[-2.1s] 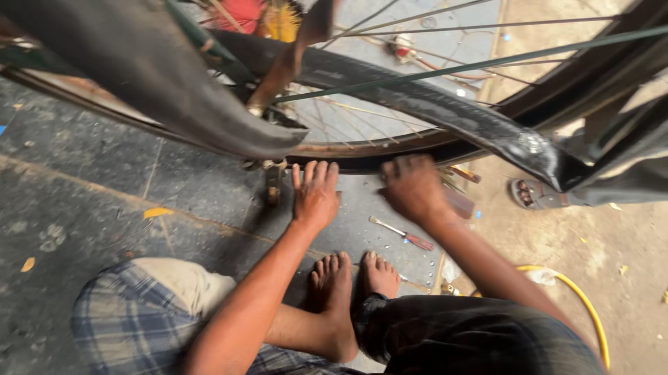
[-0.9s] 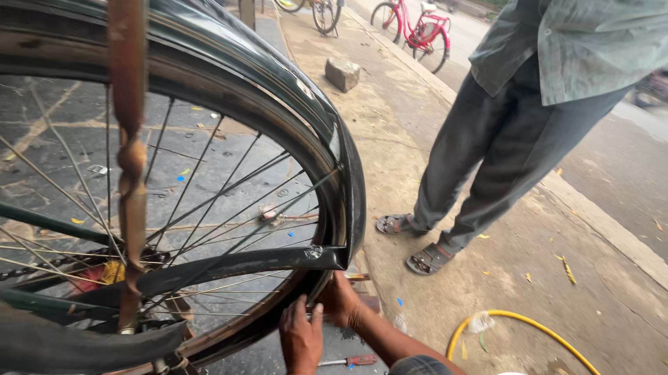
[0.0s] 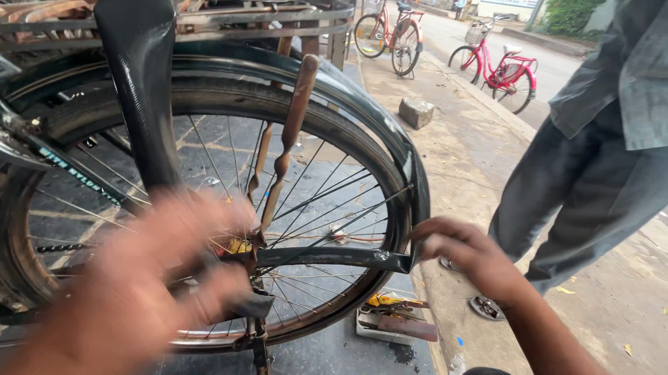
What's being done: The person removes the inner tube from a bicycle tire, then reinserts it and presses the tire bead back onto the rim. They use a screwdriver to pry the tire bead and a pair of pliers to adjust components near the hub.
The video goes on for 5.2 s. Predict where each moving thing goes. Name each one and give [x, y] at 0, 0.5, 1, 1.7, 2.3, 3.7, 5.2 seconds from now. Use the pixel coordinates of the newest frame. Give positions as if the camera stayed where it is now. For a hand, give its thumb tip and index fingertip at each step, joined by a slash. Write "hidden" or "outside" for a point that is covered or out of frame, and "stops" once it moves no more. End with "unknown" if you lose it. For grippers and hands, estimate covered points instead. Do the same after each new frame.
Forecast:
black rubber inner tube: [318, 257] hidden hidden [353, 52] [466, 201] [430, 232] [352, 251]
right hand: [428, 247]/[414, 240] outside/[334, 372] [365, 313]/[350, 298] [426, 226]/[404, 225] [651, 231]/[549, 204] [481, 267]/[477, 252] [385, 286]/[401, 281]

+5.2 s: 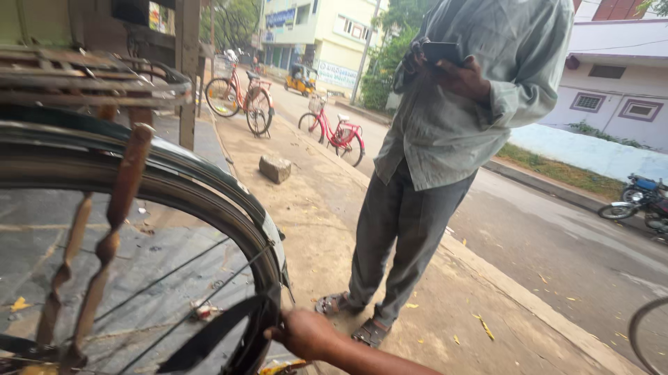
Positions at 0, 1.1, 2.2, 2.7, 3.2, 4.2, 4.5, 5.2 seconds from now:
black rubber inner tube: [230, 318] [211, 338] [217, 340] [214, 351] [221, 350] [216, 346] [216, 347] [200, 358]
spoked bicycle wheel with black tire: [47, 359] outside [56, 374] outside outside outside outside outside
left hand: [269, 373]/[241, 341] outside outside outside outside outside outside outside
right hand: [268, 336]/[282, 327] [251, 350]/[256, 341] outside outside outside outside outside outside/[261, 367]

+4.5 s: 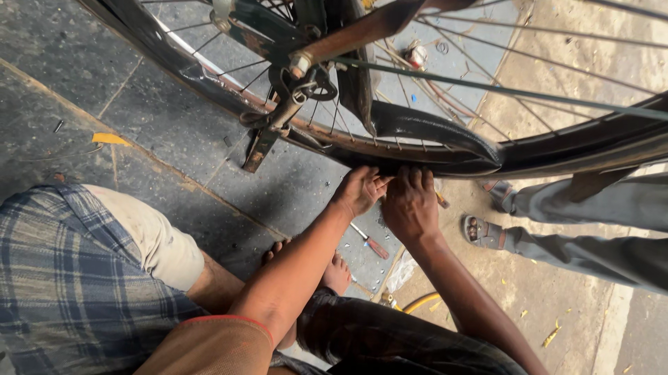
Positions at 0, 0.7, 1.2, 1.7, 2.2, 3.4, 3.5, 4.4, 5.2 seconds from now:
black rubber inner tube: [412, 124] [400, 121] [397, 108] [453, 49] [464, 68] [454, 72] [449, 64] [371, 154] [370, 88]
spoked bicycle wheel with black tire: [324, 21] [345, 116] [303, 49] [323, 88] [381, 94] [336, 98] [343, 90] [388, 87] outside
left hand: [377, 159]/[382, 165] [365, 175]/[355, 173] [318, 173]/[321, 151] [307, 169]/[304, 143] [338, 174]/[344, 148] [303, 158]/[305, 137] [301, 156]/[302, 137] [361, 177]/[367, 161] [343, 180]/[346, 161]
right hand: [387, 196]/[396, 173] [405, 189]/[428, 187] [375, 206]/[382, 187] [360, 185]/[363, 183] [384, 192]/[391, 187] [386, 184]/[391, 180] [385, 181]/[390, 178] [413, 188]/[418, 179] [375, 210]/[381, 187]

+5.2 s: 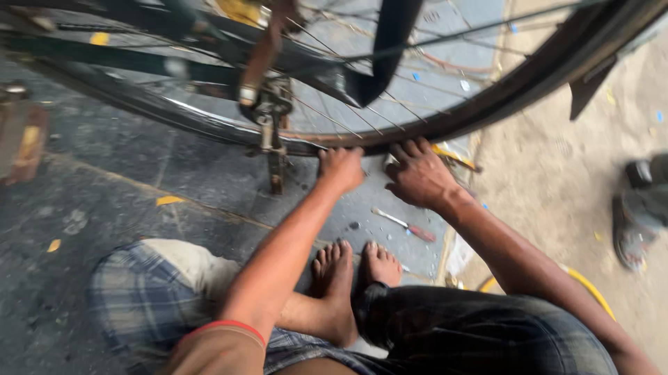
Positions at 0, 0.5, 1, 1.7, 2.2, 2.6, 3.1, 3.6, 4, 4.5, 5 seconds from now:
black rubber inner tube: [350, 81] [219, 36] [265, 40] [245, 37] [275, 41] outside [271, 37] outside [181, 72] [99, 37] [123, 47]
spoked bicycle wheel with black tire: [261, 31] [282, 32] [293, 42] [303, 40] [318, 45] [329, 31] [314, 52] [326, 38] [329, 29] [335, 32] [336, 27]
left hand: [357, 173]/[356, 155] [361, 187]/[366, 151] [383, 180]/[383, 160] [355, 187]/[353, 147] [370, 181]/[371, 153] [360, 174]/[360, 155] [356, 197]/[346, 164] [265, 102]/[233, 82] [190, 105]/[183, 119] outside outside
right hand: [389, 191]/[389, 167] [427, 154]/[440, 143] [430, 172]/[443, 156] [452, 148]/[468, 148] [405, 195]/[409, 159] [466, 144]/[485, 148] [415, 201]/[416, 168] [376, 205]/[373, 177] [390, 188]/[388, 164] [411, 165]/[419, 144] [437, 153]/[451, 140]

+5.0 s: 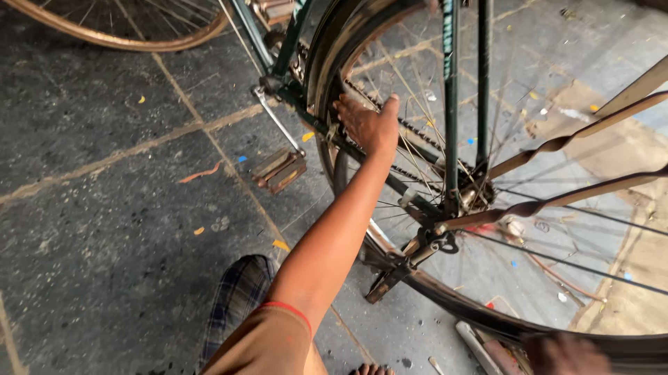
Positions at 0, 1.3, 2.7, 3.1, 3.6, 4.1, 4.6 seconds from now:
black rubber inner tube: [336, 156] [351, 209] [367, 238] [356, 230] [462, 312] [418, 291] [417, 291]
spoked bicycle wheel with black tire: [464, 203] [471, 212] [437, 213] [441, 213] [444, 213] [443, 216] [453, 215]
left hand: [394, 96]/[339, 96] outside/[493, 342] [522, 360]/[534, 342] outside [461, 365]/[459, 316] [436, 328]/[445, 310] [426, 348]/[437, 309]
right hand: [516, 343]/[535, 339] [557, 335]/[566, 325] outside/[511, 373] [462, 362]/[477, 330] [520, 366]/[527, 363] outside/[483, 349] outside/[477, 357]

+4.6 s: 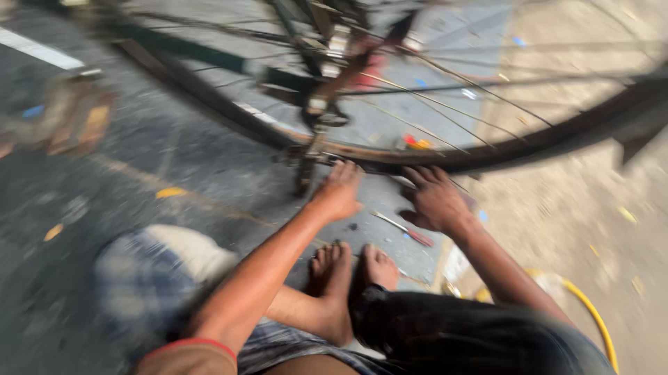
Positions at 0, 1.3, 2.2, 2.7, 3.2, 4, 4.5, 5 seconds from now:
spoked bicycle wheel with black tire: [339, 57] [351, 45] [349, 49] [343, 49] [329, 54] [322, 55] [323, 53] [310, 53]
left hand: [362, 204]/[359, 165] outside outside [377, 199]/[381, 153] [379, 201]/[383, 169] [371, 193]/[374, 164] [384, 187]/[391, 169] [439, 166]/[440, 150]
right hand: [403, 215]/[405, 191] [388, 185]/[392, 152] [403, 172]/[413, 157] [433, 179]/[449, 173] [398, 195]/[395, 174] [405, 196]/[422, 184] [435, 190]/[445, 193] [522, 163]/[534, 138]

